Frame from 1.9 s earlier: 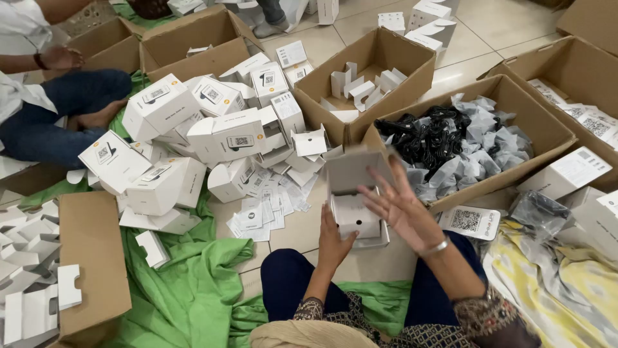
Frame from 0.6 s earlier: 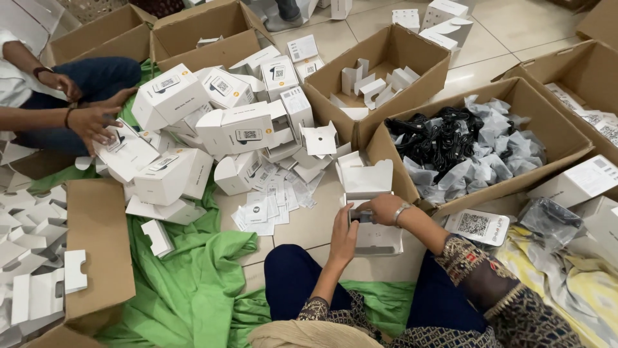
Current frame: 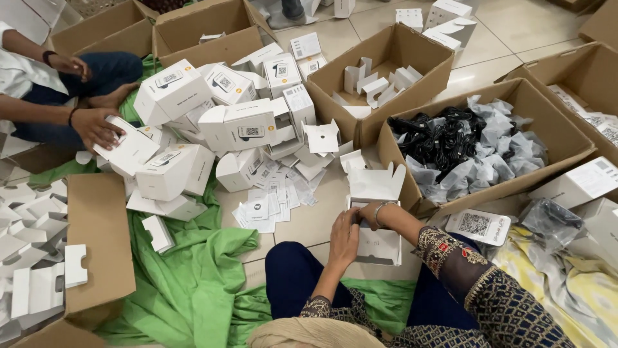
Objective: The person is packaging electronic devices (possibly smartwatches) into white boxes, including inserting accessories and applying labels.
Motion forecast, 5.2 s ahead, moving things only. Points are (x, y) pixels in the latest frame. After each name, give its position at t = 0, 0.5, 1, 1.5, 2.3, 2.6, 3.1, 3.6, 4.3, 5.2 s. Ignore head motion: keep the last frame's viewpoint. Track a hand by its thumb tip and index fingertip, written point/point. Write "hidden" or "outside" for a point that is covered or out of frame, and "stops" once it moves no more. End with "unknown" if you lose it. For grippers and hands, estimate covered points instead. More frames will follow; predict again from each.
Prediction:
white product box with QR picture: (375, 227) (372, 229) (375, 229) (383, 233) (376, 212) (375, 211) (363, 228) (358, 207) (354, 230) (369, 246)
black adapter in translucent wrap: (359, 219) (363, 223) (368, 226) (373, 229) hidden hidden hidden hidden hidden hidden
left hand: (354, 225)/(355, 208) (357, 237)/(351, 219) (371, 255)/(354, 226) (377, 257)/(360, 227) (375, 235)/(357, 210) (372, 224)/(337, 194) (353, 212)/(334, 218) (342, 209)/(330, 184) (310, 213)/(318, 201) (347, 231)/(334, 217)
right hand: (376, 230)/(358, 223) (373, 231)/(359, 224) (380, 230)/(362, 229) (382, 241)/(362, 230) (449, 169)/(478, 123) (395, 244)/(403, 200) (378, 227)/(387, 209) (371, 236)/(364, 210) (391, 251)/(381, 238) (433, 221)/(398, 226)

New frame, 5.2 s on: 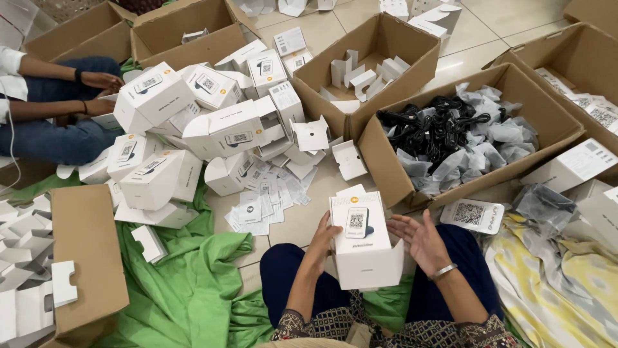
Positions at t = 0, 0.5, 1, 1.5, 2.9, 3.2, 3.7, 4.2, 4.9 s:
white product box with QR picture: (364, 240) (356, 244) (298, 228) (106, 144) stops
white product box with QR picture: hidden hidden (329, 212) (329, 212) (364, 226) (356, 226) (339, 210) (361, 211) (351, 215)
left hand: (340, 226)/(327, 213) (336, 234)/(322, 227) (204, 251)/(200, 246) (259, 232)/(258, 228) (342, 225)/(336, 228) (329, 224)/(313, 229) (312, 230)/(317, 228) (340, 218)/(348, 214) (326, 191)/(325, 178)
right hand: (425, 210)/(391, 218) (367, 249)/(382, 211) (283, 199)/(284, 199) (278, 195)/(273, 183) (390, 222)/(383, 217) (384, 225)/(389, 212) (366, 179)/(373, 165) (348, 266)/(346, 249) (360, 247)/(346, 224)

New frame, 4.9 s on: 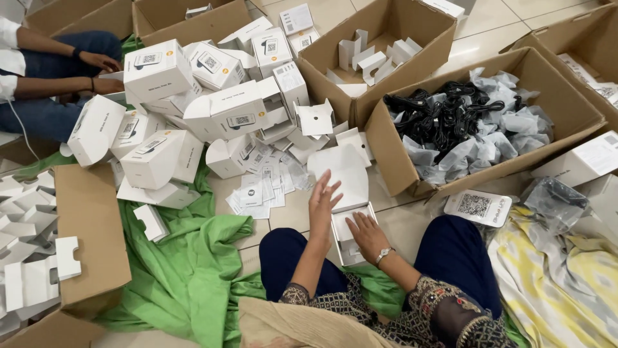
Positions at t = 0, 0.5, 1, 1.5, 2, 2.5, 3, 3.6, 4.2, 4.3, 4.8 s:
white product box with QR picture: (350, 217) (353, 216) (349, 209) (350, 211) (350, 209) (350, 207) (357, 212) (361, 211) (352, 202) stops
black adapter in translucent wrap: hidden (352, 227) (345, 227) (350, 226) (354, 225) (353, 226) (467, 102) hidden hidden hidden hidden
left hand: (328, 186)/(328, 171) (339, 220)/(338, 219) (352, 240)/(339, 218) (348, 244)/(335, 213) (349, 248)/(334, 213) (346, 248)/(335, 214) (343, 248)/(335, 214) (354, 235)/(342, 219) (341, 213)/(328, 207) (340, 209)/(327, 204) (310, 187)/(327, 186)
right hand: (361, 242)/(349, 218) (364, 250)/(360, 232) (348, 235)/(339, 220) (347, 237)/(344, 220) (346, 241)/(343, 220) (349, 245)/(345, 222) (425, 177)/(449, 132) (372, 227)/(378, 219) (371, 231)/(375, 203) (370, 229)/(365, 211) (368, 229)/(363, 212)

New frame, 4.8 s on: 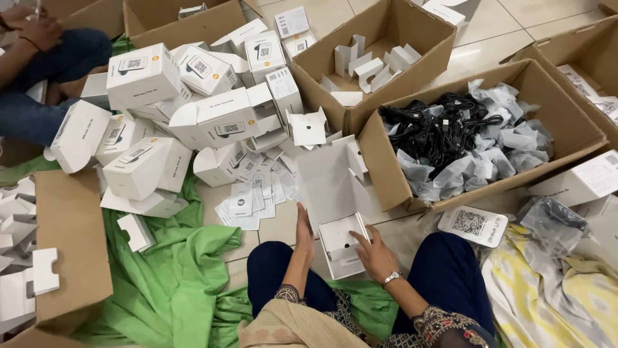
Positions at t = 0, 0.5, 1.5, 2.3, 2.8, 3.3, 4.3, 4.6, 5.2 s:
white product box with QR picture: (340, 227) (346, 248) (353, 248) (352, 247) (357, 248) (358, 246) (354, 256) (359, 250) (282, 236)
left hand: (298, 205)/(316, 202) (302, 225)/(316, 218) (320, 227)/(321, 230) (316, 227)/(319, 228) (325, 232)/(322, 230) (324, 229)/(328, 231) (345, 256)/(333, 251) (324, 248)/(334, 248) (313, 234)/(332, 232)
right hand: (358, 249)/(352, 231) (371, 270)/(366, 263) (386, 242)/(375, 237) (379, 257)/(378, 238) (383, 250)/(379, 238) (389, 245)/(381, 237) (363, 262)/(373, 243) (372, 249)/(378, 230) (279, 207)/(291, 200)

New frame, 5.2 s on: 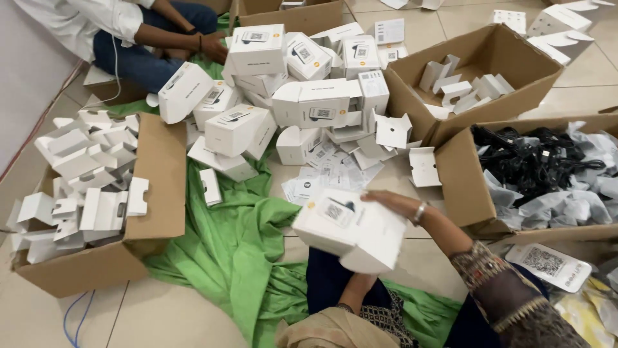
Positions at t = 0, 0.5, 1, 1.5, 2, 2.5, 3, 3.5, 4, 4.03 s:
white product box with QR picture: (351, 229) (216, 110) stops
white product box with QR picture: hidden hidden outside outside (588, 265) (449, 250) (432, 245) (427, 262) (447, 249) (447, 248)
left hand: (373, 237)/(389, 241) (380, 236)/(393, 240) (568, 242)/(576, 253) (613, 302)/(591, 300) (531, 278)/(494, 226) (423, 249)/(400, 225) (409, 245)/(403, 247) (402, 246)/(386, 246) (403, 248)/(392, 241) (405, 251)/(394, 240)
right hand: (363, 199)/(365, 197) (357, 220)/(355, 204) outside outside (531, 304)/outside (453, 272)/(441, 253) (448, 275)/(437, 278) (452, 288)/(446, 292) (463, 256)/(458, 259) (464, 255)/(459, 257)

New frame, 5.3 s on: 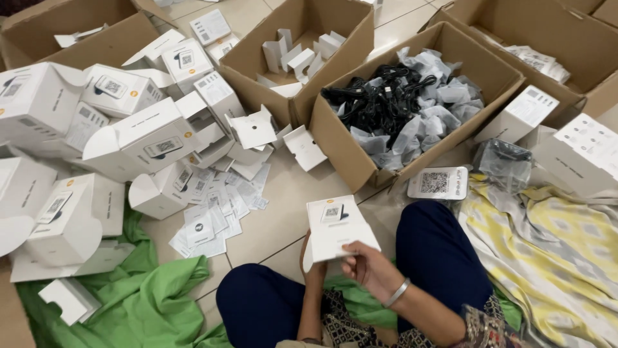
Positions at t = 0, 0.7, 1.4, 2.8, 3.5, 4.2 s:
white product box with QR picture: (337, 230) (317, 211) (318, 211) (317, 214) (317, 215) (313, 203)
black adapter in translucent wrap: hidden hidden (317, 228) (397, 84) hidden hidden
left hand: (319, 241)/(317, 227) (308, 242)/(295, 233) (311, 236)/(306, 218) (299, 225)/(296, 209) (292, 222)/(292, 208) (303, 229)/(291, 209)
right hand: (346, 245)/(349, 252) (335, 235)/(312, 204) (327, 237)/(321, 235) (376, 142)/(378, 99) (327, 227)/(333, 223) (326, 235)/(328, 190)

